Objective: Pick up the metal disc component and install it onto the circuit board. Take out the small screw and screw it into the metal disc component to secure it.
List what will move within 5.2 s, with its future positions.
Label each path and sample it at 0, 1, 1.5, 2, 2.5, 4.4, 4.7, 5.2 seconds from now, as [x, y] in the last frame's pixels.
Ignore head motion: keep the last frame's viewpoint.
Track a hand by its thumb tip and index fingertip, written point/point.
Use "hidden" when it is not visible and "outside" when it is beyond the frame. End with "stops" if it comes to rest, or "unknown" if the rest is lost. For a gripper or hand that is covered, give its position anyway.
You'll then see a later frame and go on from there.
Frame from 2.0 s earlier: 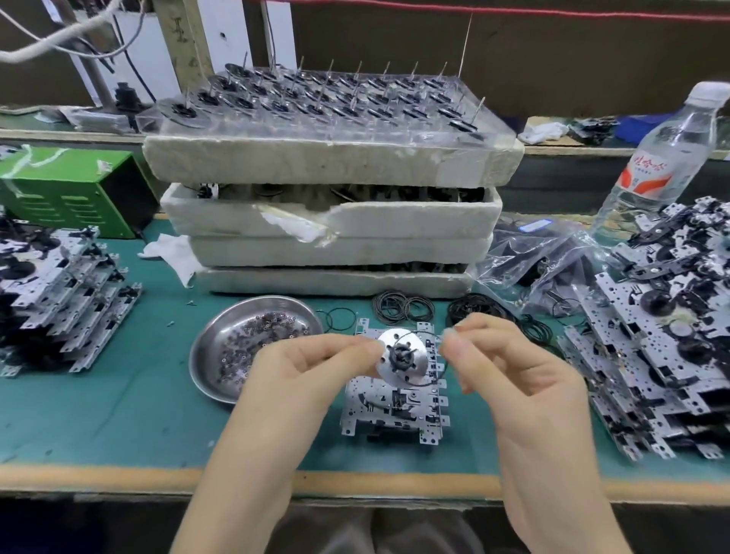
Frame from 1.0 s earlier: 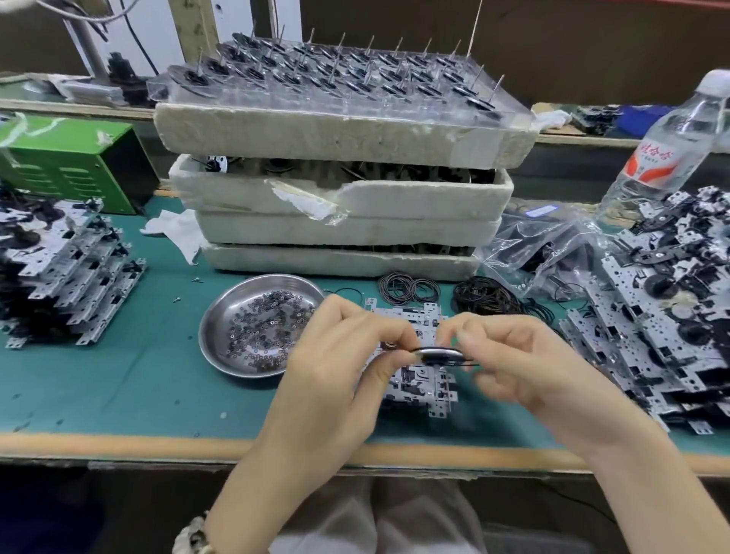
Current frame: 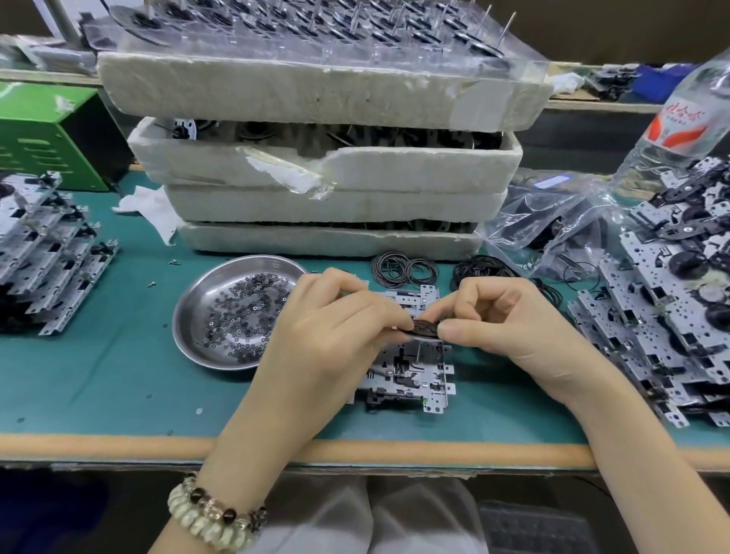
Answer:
metal mechanism board: [411, 360] [412, 371] [454, 360] [420, 381] [402, 379] [378, 343] stops
metal flywheel disc: [423, 331] [439, 382] [466, 329] [433, 324] [427, 320] hidden hidden hidden
left hand: [401, 313]/[395, 315] [380, 298]/[387, 293] [380, 320]/[401, 314] [416, 328]/[426, 320] [395, 308]/[429, 327] [165, 299]/[170, 270] [161, 291]/[174, 262] [164, 293]/[180, 261]
right hand: [439, 334]/[480, 331] [444, 407]/[506, 399] [467, 348]/[521, 356] [426, 335]/[465, 358] [403, 382]/[423, 389] [330, 426]/[320, 428] [275, 275]/[291, 277] [308, 322]/[293, 317]

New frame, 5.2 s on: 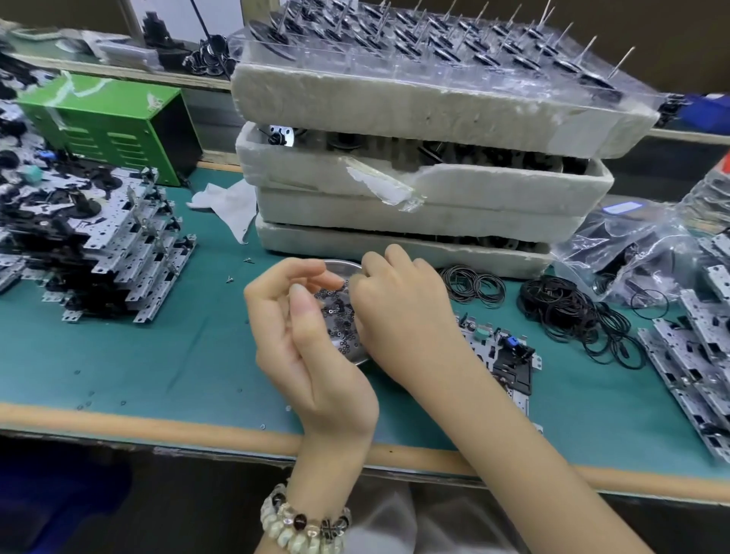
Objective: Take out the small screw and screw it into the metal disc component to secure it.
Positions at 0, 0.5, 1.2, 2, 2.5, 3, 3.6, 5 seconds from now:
metal mechanism board: [493, 360] [493, 360] [493, 360] [476, 343] [484, 379] [469, 381] [458, 384] [466, 395]
left hand: [291, 294]/[313, 265] [297, 289]/[322, 263] [296, 289]/[327, 268] [320, 282]/[350, 268] [471, 325]/[480, 295] [459, 309]/[473, 283] [460, 314]/[473, 289] [463, 310]/[478, 285]
right hand: [381, 328]/[372, 323] [366, 298]/[359, 298] [368, 291]/[359, 299] [433, 369]/[427, 368] [479, 355]/[478, 356] [473, 343]/[469, 342] [477, 343]/[474, 348] [461, 355]/[462, 356]

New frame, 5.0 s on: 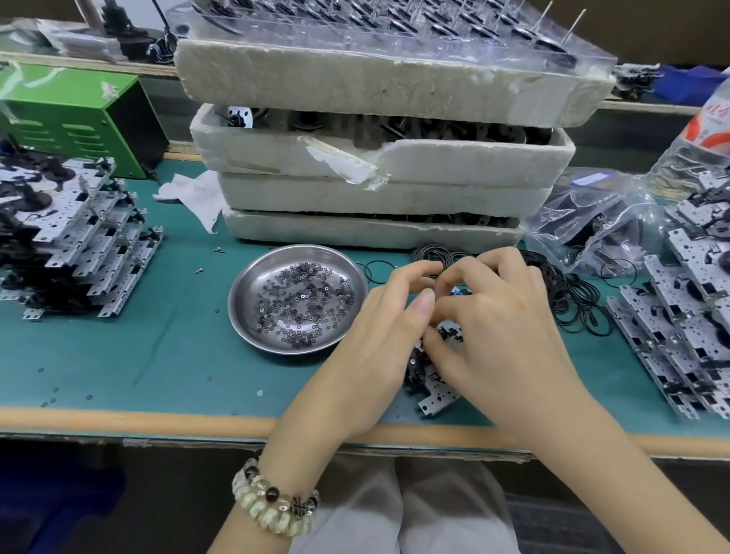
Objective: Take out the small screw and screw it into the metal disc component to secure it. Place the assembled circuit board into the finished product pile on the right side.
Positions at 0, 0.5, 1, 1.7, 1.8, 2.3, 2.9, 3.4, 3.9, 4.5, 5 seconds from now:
metal mechanism board: [431, 368] [434, 367] [441, 356] [469, 352] [476, 353] [471, 347] outside outside hidden hidden hidden
left hand: [425, 284]/[444, 260] [426, 287]/[448, 260] [427, 300]/[444, 242] [441, 278]/[443, 242] [435, 278]/[441, 243] [455, 276]/[442, 239] [691, 280]/[693, 195] outside outside [449, 315]/[442, 261] [264, 301]/[260, 286]
right hand: [431, 331]/[432, 332] [422, 320]/[430, 328] [427, 311]/[429, 313] [444, 312]/[461, 309] [459, 323]/[461, 261] [464, 405]/[453, 274] outside outside outside [607, 364]/[596, 359] [511, 313]/[508, 311]

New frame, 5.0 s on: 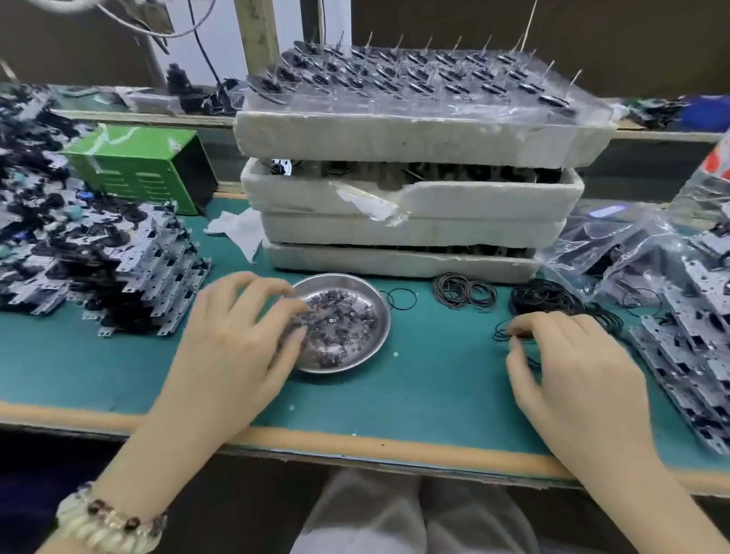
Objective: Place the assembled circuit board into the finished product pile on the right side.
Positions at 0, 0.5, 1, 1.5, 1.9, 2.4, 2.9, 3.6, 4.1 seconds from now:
metal mechanism board: [108, 234] [108, 234] [115, 238] [180, 247] [190, 248] [202, 248] [144, 188] [480, 354] [488, 385]
black rubber belt: [504, 332] [421, 340] [420, 340] [423, 341] [425, 340] [424, 341] [447, 318] hidden hidden
stack of metal mechanism boards: [137, 282] [137, 282] [108, 279] [165, 290] [213, 291] stops
left hand: [296, 324]/[293, 311] [190, 284]/[186, 275] [180, 284]/[186, 285] [242, 300]/[238, 315] [262, 254]/[248, 222] [228, 198]/[205, 228] [157, 105]/[149, 162] [458, 305]/[466, 332] [457, 361]/[443, 354]
right hand: [525, 340]/[522, 338] [424, 343]/[428, 343] [427, 345]/[429, 346] [428, 343]/[429, 345] [431, 342]/[431, 344] [432, 342]/[433, 346] [459, 310]/[460, 318] [597, 311]/[598, 311] [565, 328]/[568, 324]

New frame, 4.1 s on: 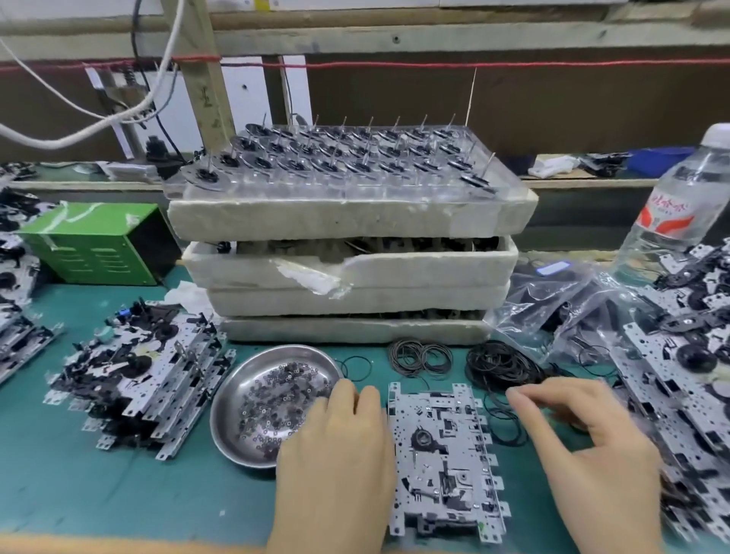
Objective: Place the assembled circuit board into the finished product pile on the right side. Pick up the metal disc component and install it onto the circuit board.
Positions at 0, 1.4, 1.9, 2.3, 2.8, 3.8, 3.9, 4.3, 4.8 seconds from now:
metal flywheel disc: [476, 182] [468, 127] [449, 433] [460, 443] [452, 454] [470, 441] [472, 458] [467, 476] [476, 433]
black rubber belt: hidden hidden [536, 405] [485, 440] [496, 453] hidden hidden hidden hidden
left hand: [405, 443]/[389, 436] [452, 94]/[438, 120] [431, 425]/[431, 432] [430, 428]/[437, 438] [413, 424]/[423, 426] [431, 412]/[437, 409] [454, 428]/[440, 415] [437, 394]/[418, 396] [467, 402]/[458, 404]
right hand: [512, 401]/[514, 399] [529, 387]/[533, 385] [550, 408]/[551, 422] [494, 409]/[501, 410] [545, 472]/[473, 452] [480, 449]/[525, 449] [475, 473]/[529, 463] [465, 498]/[520, 493] [471, 449]/[516, 467]

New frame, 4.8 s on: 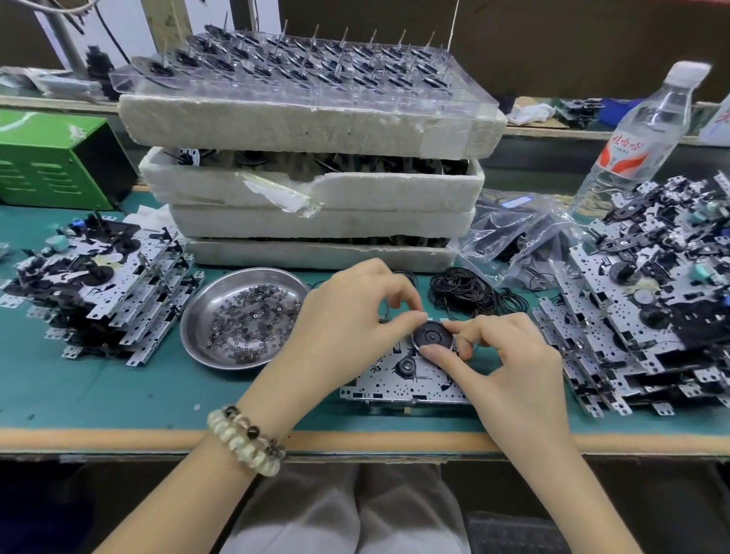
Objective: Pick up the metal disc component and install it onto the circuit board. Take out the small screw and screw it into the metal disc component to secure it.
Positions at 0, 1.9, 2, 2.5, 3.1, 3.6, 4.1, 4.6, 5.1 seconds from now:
metal mechanism board: [408, 368] [430, 378] [429, 374] [466, 317] [386, 338] [412, 368] stops
metal flywheel disc: [432, 338] [436, 343] [434, 340] [436, 287] hidden hidden hidden hidden hidden
left hand: [427, 313]/[419, 315] [377, 312]/[390, 302] [358, 303]/[375, 291] [288, 282]/[320, 267] [223, 282]/[259, 265] [174, 301]/[196, 278] [172, 301]/[199, 279] [173, 299]/[204, 276] [180, 301]/[213, 280]
right hand: [428, 353]/[465, 364] [489, 366]/[502, 409] [489, 364]/[504, 403] [491, 274]/[518, 318] [334, 398]/[344, 398] [285, 319]/[279, 324] [287, 297]/[270, 310] [294, 310]/[281, 300] [270, 301]/[268, 302]

